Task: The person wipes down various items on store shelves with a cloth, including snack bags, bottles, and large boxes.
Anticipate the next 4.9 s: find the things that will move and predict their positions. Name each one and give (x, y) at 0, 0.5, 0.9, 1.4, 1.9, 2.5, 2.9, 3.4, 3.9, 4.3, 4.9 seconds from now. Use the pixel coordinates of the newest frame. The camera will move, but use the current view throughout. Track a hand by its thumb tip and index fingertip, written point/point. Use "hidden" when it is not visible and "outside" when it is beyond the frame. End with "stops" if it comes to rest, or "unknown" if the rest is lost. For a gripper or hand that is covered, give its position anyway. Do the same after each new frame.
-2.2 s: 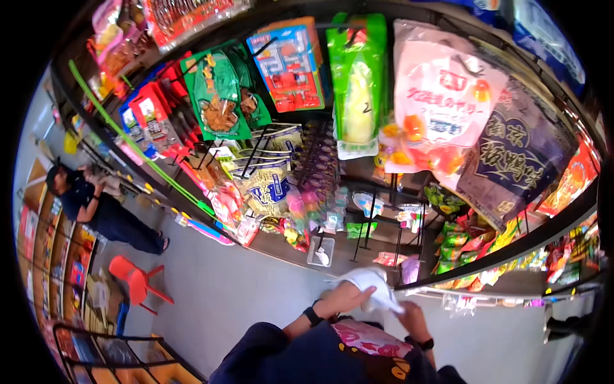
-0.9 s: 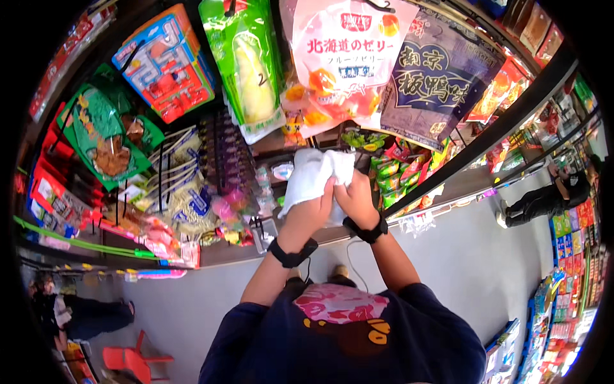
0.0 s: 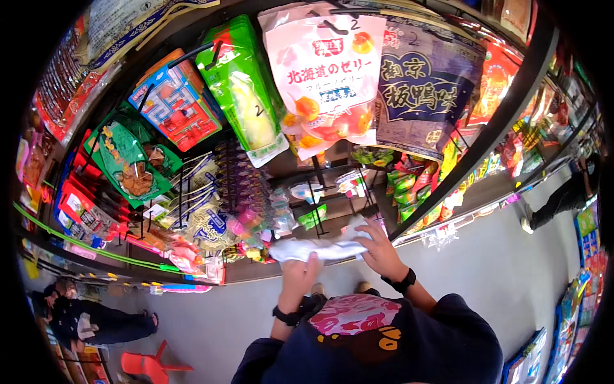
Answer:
white cloth: (317, 250) (321, 191) (319, 205) (314, 201) (323, 196) (327, 269) (426, 236) (365, 271) (333, 266) (324, 266) (326, 276)
left hand: (315, 254)/(310, 261) (310, 179)/(312, 185) (321, 214)/(323, 205) (323, 212)/(321, 201) (320, 200)/(316, 190) (316, 265)/(315, 258) (352, 254)/(360, 245) (356, 278)/(364, 267) (337, 268)/(346, 253) (315, 276)/(308, 268) (327, 279)/(331, 264)
right hand: (365, 247)/(355, 237) (335, 180)/(339, 174) (332, 198)/(334, 189) (315, 220)/(326, 201) (349, 210)/(347, 207) (353, 258)/(351, 243) (470, 248)/(490, 230) (376, 255)/(366, 246) (332, 279)/(317, 279) (364, 263)/(368, 242) (332, 273)/(323, 261)

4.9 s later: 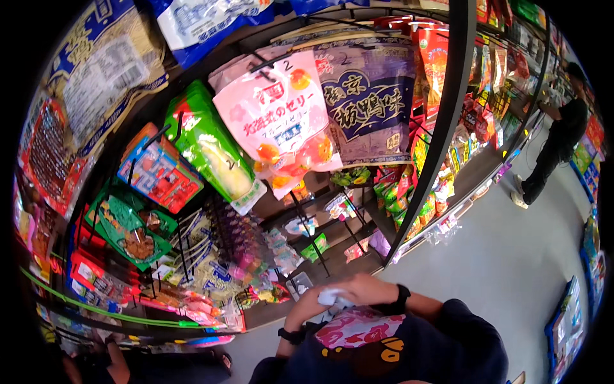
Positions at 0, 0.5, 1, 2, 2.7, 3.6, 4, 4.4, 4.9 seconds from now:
white cloth: (334, 299) (317, 223) (313, 215) (311, 221) (320, 222) (366, 259) (350, 248) (341, 292) (335, 292)
left hand: (336, 301)/(337, 286) (301, 254)/(286, 228) (317, 224)/(299, 211) (321, 226)/(311, 217) (316, 223)/(300, 208) (368, 295)/(368, 282) (352, 289)/(348, 280) (340, 305)/(334, 295) (333, 306)/(336, 295)
right hand: (338, 294)/(327, 286) (345, 178)/(341, 164) (328, 218)/(330, 216) (317, 214)/(315, 204) (340, 242)/(342, 236) (379, 274)/(375, 260) (377, 102)/(392, 72) (368, 121)/(385, 89) (361, 276)/(362, 264)

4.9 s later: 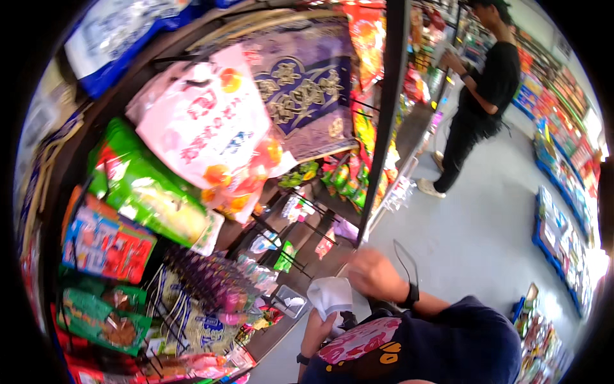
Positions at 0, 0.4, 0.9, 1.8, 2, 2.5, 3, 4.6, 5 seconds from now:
white cloth: (330, 295) (381, 285) (449, 305) (539, 245) (552, 233) (556, 188) (532, 137) (501, 73) (483, 52)
left hand: (336, 308)/(332, 296) (380, 302)/(382, 291) (455, 324)/(461, 312) (514, 242)/(513, 226) (544, 235)/(541, 227) (559, 182)/(554, 187) (530, 124)/(530, 133) (491, 63)/(488, 65) (476, 48)/(477, 51)
right hand: (351, 269)/(348, 257) (382, 308)/(384, 301) (467, 312)/(465, 317) (554, 241)/(549, 244) (561, 236)/(560, 237) (562, 178)/(558, 179) (542, 136)/(540, 138) (511, 76)/(512, 76) (489, 49)/(489, 48)

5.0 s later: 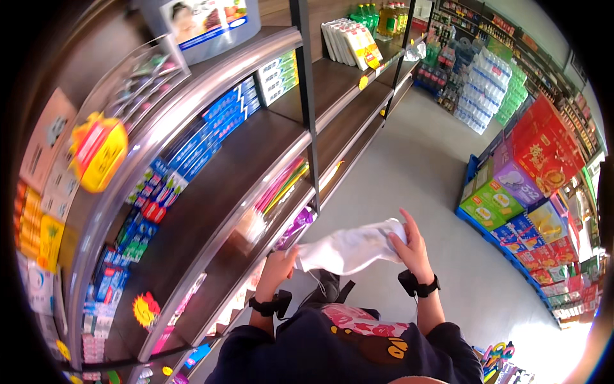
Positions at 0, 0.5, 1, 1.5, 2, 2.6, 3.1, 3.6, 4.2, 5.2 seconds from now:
white cloth: (351, 247) (396, 142) (345, 71) (328, 71) (330, 74) (330, 74) (330, 74) (330, 74) (330, 74) (319, 92)
left hand: (300, 246)/(295, 267) (387, 134)/(394, 137) (345, 70)/(333, 66) (335, 68)/(326, 63) (350, 62)/(334, 60) (348, 63)/(337, 62) (349, 68)/(339, 68) (349, 68)/(339, 70) (347, 57)/(338, 33) (332, 91)/(325, 93)
right hand: (399, 230)/(407, 211) (384, 154)/(380, 148) (416, 107)/(412, 104) (399, 89)/(396, 87) (384, 63)/(380, 55) (371, 65)/(361, 47) (369, 69)/(361, 52) stops

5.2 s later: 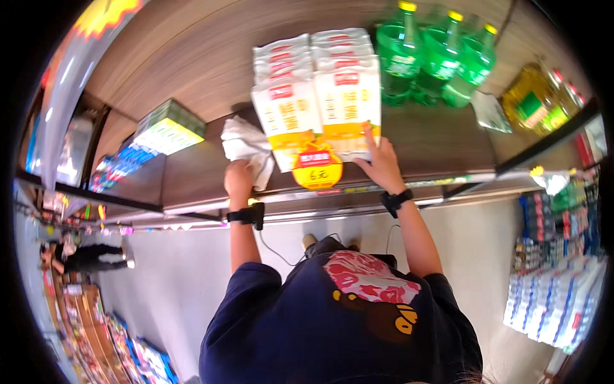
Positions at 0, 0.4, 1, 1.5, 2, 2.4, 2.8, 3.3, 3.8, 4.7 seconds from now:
white cloth: (248, 149) (214, 142) (353, 261) (361, 233) (383, 164) (379, 170) (378, 170) (379, 168) (377, 170) (366, 169)
green soda bottle with yellow cap: (471, 67) (471, 67) (471, 67) (471, 67) (471, 67) (470, 67) (471, 71) (491, 119) (488, 133) (481, 122)
left hand: (255, 162)/(249, 157) (191, 155)/(188, 156) (328, 259)/(333, 253) (354, 234)/(354, 215) (379, 174)/(374, 170) (395, 187)/(394, 184) (394, 183)/(391, 182) (397, 181)/(391, 181) (396, 181)/(391, 180) (402, 169)/(396, 170)
right hand: (362, 157)/(374, 122) (360, 158)/(369, 124) (333, 255)/(324, 234) (354, 226)/(348, 210) (478, 95)/(486, 82) (471, 27)/(478, 27) (482, 35)/(487, 35) (515, 120)/(513, 122) (496, 155)/(497, 156) (484, 90)/(483, 87)

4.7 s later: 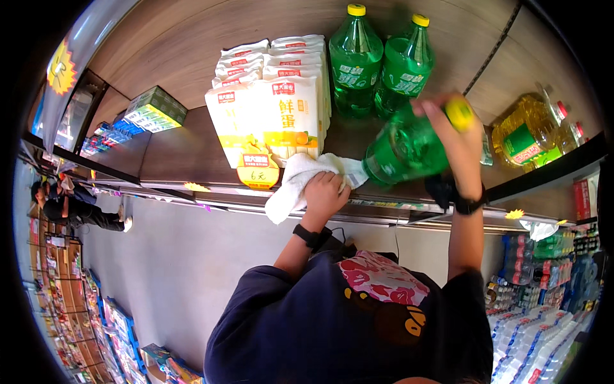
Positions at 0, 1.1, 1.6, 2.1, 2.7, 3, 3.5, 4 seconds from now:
white cloth: (309, 178) (308, 179) (306, 177) (308, 177) (309, 175) (315, 180) (343, 197) (333, 197)
green soda bottle with yellow cap: (413, 144) (387, 110) (382, 108) (389, 100) (380, 98) stops
left hand: (345, 182)/(339, 182) (347, 183)/(340, 183) (347, 181)/(340, 182) (347, 184)/(340, 185) (346, 183)/(339, 185) (344, 198)/(337, 198) (334, 235)/(345, 225) (225, 191)/(206, 178)
right hand: (423, 106)/(427, 103) (401, 130)/(417, 62) (383, 140)/(420, 87) (372, 153)/(400, 126) (367, 155)/(393, 132) (349, 200)/(355, 162) (334, 196)/(340, 171) (323, 188)/(326, 169)

